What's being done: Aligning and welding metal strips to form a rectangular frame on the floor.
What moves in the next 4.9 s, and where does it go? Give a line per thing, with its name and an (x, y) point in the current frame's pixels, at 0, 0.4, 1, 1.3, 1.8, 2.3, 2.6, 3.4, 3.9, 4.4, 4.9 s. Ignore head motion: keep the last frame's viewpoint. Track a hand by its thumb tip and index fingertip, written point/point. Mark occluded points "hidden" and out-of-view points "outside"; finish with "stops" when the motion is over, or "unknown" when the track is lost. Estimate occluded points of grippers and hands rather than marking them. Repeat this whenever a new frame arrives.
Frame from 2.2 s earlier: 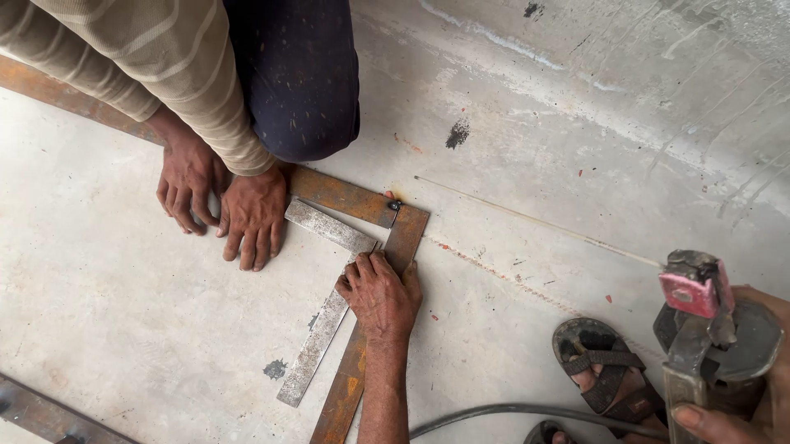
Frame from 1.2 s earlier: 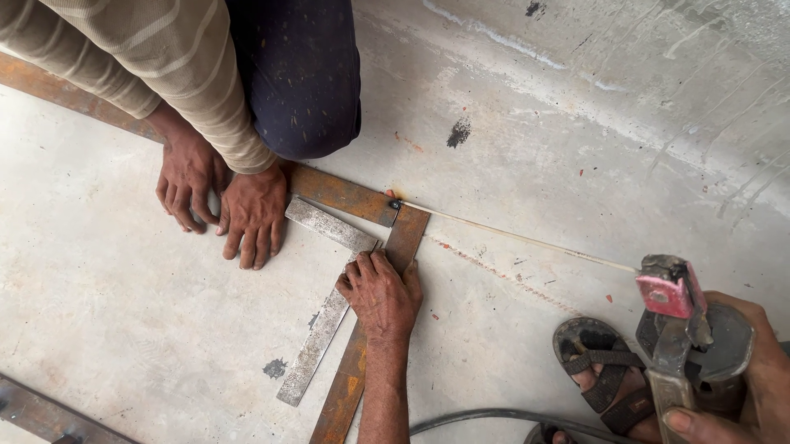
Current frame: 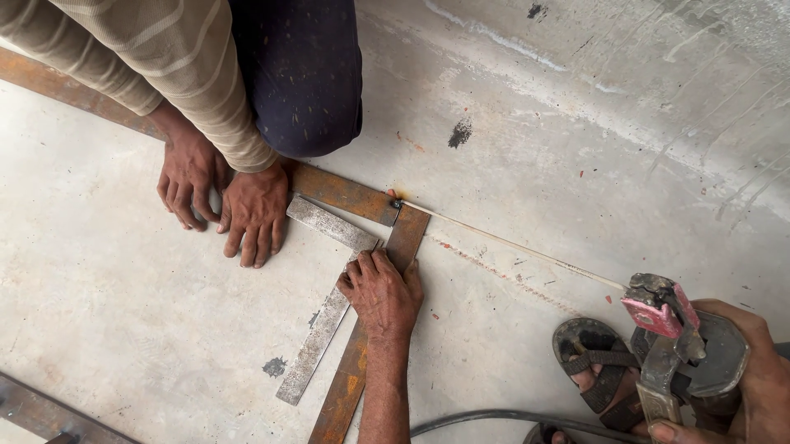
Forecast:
welding electrode holder with rod: hidden (693, 326) (684, 352) (679, 350) (703, 308) (679, 345) (674, 345) (669, 346) (687, 304) (680, 337) (679, 339)

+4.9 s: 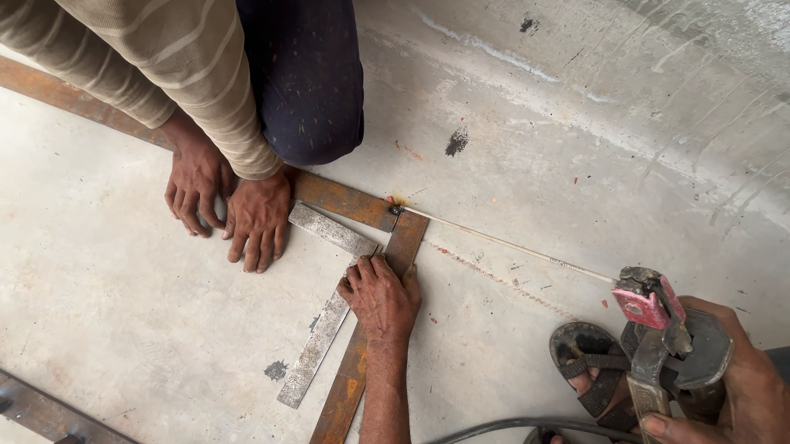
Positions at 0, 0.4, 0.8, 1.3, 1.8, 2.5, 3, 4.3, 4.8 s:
welding electrode holder with rod: (671, 347) (668, 349) (669, 351) (656, 350) (678, 345) (677, 330) (701, 241) (662, 203) (662, 203)
steel try square: (337, 306) (338, 305) (338, 305) (336, 305) (339, 305) (335, 303) (335, 311) (353, 319) (348, 277)
left hand: (408, 273)/(378, 260) (412, 278)/(379, 260) (411, 274)/(381, 258) (409, 271)/(380, 260) (409, 269)/(379, 255) (409, 267)/(376, 254) (407, 280)/(376, 272) (463, 337)/(447, 329) (426, 360)/(425, 366)
right hand: (646, 402)/(667, 310) (646, 407)/(665, 315) (641, 404)/(667, 308) (632, 407)/(657, 309) (648, 398)/(679, 302) (654, 378)/(682, 286) (695, 254)/(686, 231) (501, 174)/(488, 157) (349, 211)/(342, 234)

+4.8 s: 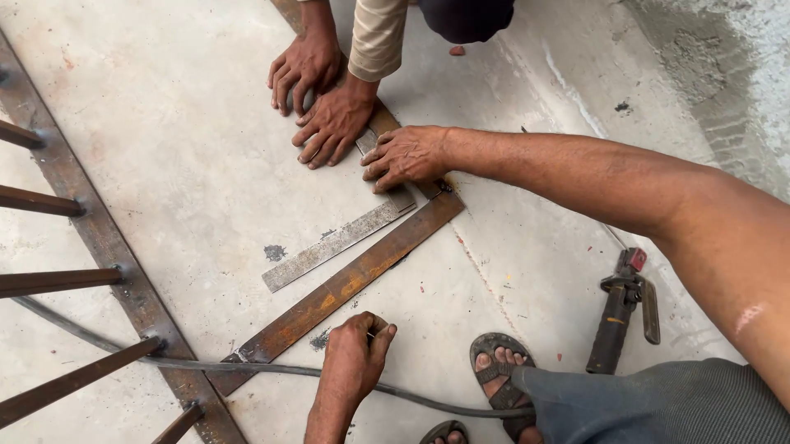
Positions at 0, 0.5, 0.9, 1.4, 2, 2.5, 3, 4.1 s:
steel try square: (363, 227) (361, 223) (363, 226) (362, 238) (375, 241) (375, 234) (380, 228) (364, 248)
left hand: (391, 326)/(384, 332) (383, 319)/(379, 317) (380, 319)/(369, 311) (379, 295)/(354, 270) (386, 292)/(358, 270) (389, 292)/(366, 271) (389, 299)/(379, 273) (382, 320)/(376, 292)
right hand: (394, 178)/(375, 192) (383, 179)/(384, 185) (388, 179)/(387, 185) (384, 184)/(372, 197) (403, 189)/(396, 200) (403, 183)/(395, 194) (414, 182)/(408, 190) (384, 204)/(372, 197)

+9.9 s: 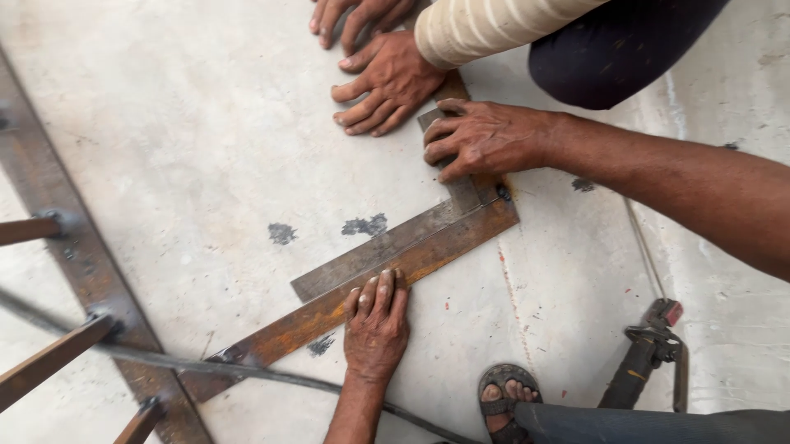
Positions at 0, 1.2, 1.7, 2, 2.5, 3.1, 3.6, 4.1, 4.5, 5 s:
steel try square: (412, 229) (414, 230) (416, 232) (420, 234) (420, 235) (423, 233) (419, 230) (400, 218) stops
left hand: (399, 296)/(401, 274) (397, 305)/(400, 277) (400, 299)/(407, 279) (404, 302)/(410, 282) (406, 301)/(410, 282) (407, 298)/(411, 278) (409, 312)/(412, 285) (395, 291)/(398, 271) (387, 277)/(383, 259) (392, 282)/(391, 269)
right hand: (471, 173)/(444, 184) (473, 175)/(450, 182) (476, 174)/(438, 180) (482, 174)/(443, 181) (481, 174)/(442, 181) (484, 173)/(447, 179) (468, 180)/(468, 183) (472, 181)/(494, 170) (448, 189)/(471, 175) (465, 189)/(494, 173)

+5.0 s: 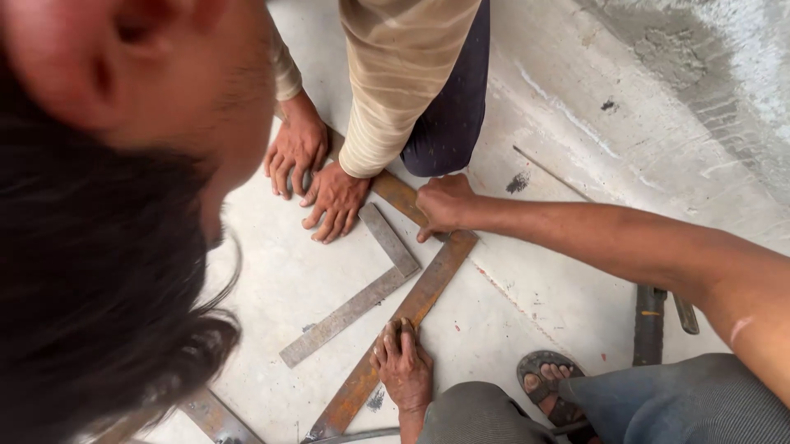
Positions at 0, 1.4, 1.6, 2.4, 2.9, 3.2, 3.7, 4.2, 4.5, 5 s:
welding electrode holder with rod: (650, 308) (650, 308) (650, 308) (752, 347) (744, 367) (720, 364) (710, 360) (701, 361) (696, 352) (711, 359)
left hand: (413, 341)/(408, 331) (404, 335)/(398, 325) stops
right hand: (428, 245)/(446, 219) (667, 290)/(684, 293) (671, 275)/(658, 284) (757, 366)/(727, 347) (714, 423)/(744, 356) (688, 414)/(727, 345) (676, 412)/(717, 341) (665, 410)/(708, 338) (672, 397)/(698, 335) (678, 406)/(714, 337)

